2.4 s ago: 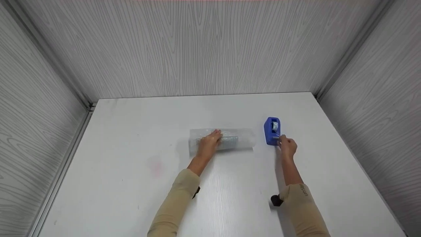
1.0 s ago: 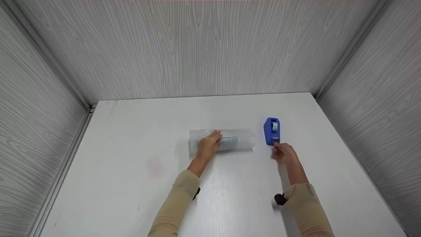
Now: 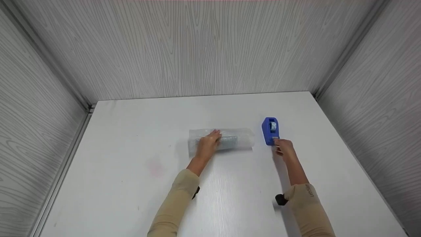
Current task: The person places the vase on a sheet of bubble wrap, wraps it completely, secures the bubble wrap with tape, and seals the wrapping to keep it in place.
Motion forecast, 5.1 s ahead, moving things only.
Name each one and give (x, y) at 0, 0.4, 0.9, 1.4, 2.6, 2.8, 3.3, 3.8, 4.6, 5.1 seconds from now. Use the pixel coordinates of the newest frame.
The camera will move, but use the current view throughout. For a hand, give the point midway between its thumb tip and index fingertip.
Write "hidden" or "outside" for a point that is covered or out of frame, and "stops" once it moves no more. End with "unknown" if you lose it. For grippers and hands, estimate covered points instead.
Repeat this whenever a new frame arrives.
right hand: (271, 138) (272, 136) (274, 135) (276, 134) (274, 134) (274, 135) (276, 135) (278, 138) (278, 143) (284, 142)

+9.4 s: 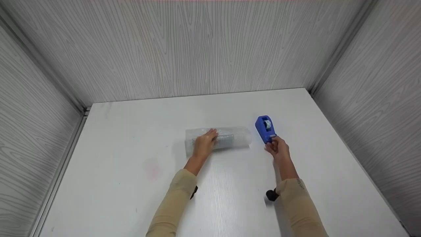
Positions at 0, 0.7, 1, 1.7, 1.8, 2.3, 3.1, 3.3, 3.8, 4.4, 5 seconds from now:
strip of clear tape: (272, 139) (271, 141) (266, 142) (230, 134) (227, 131) (220, 133) stops
right hand: (269, 136) (268, 139) (262, 140) (232, 124) (230, 123) (224, 123) (223, 124) (222, 123) (224, 125) (223, 127) (223, 129)

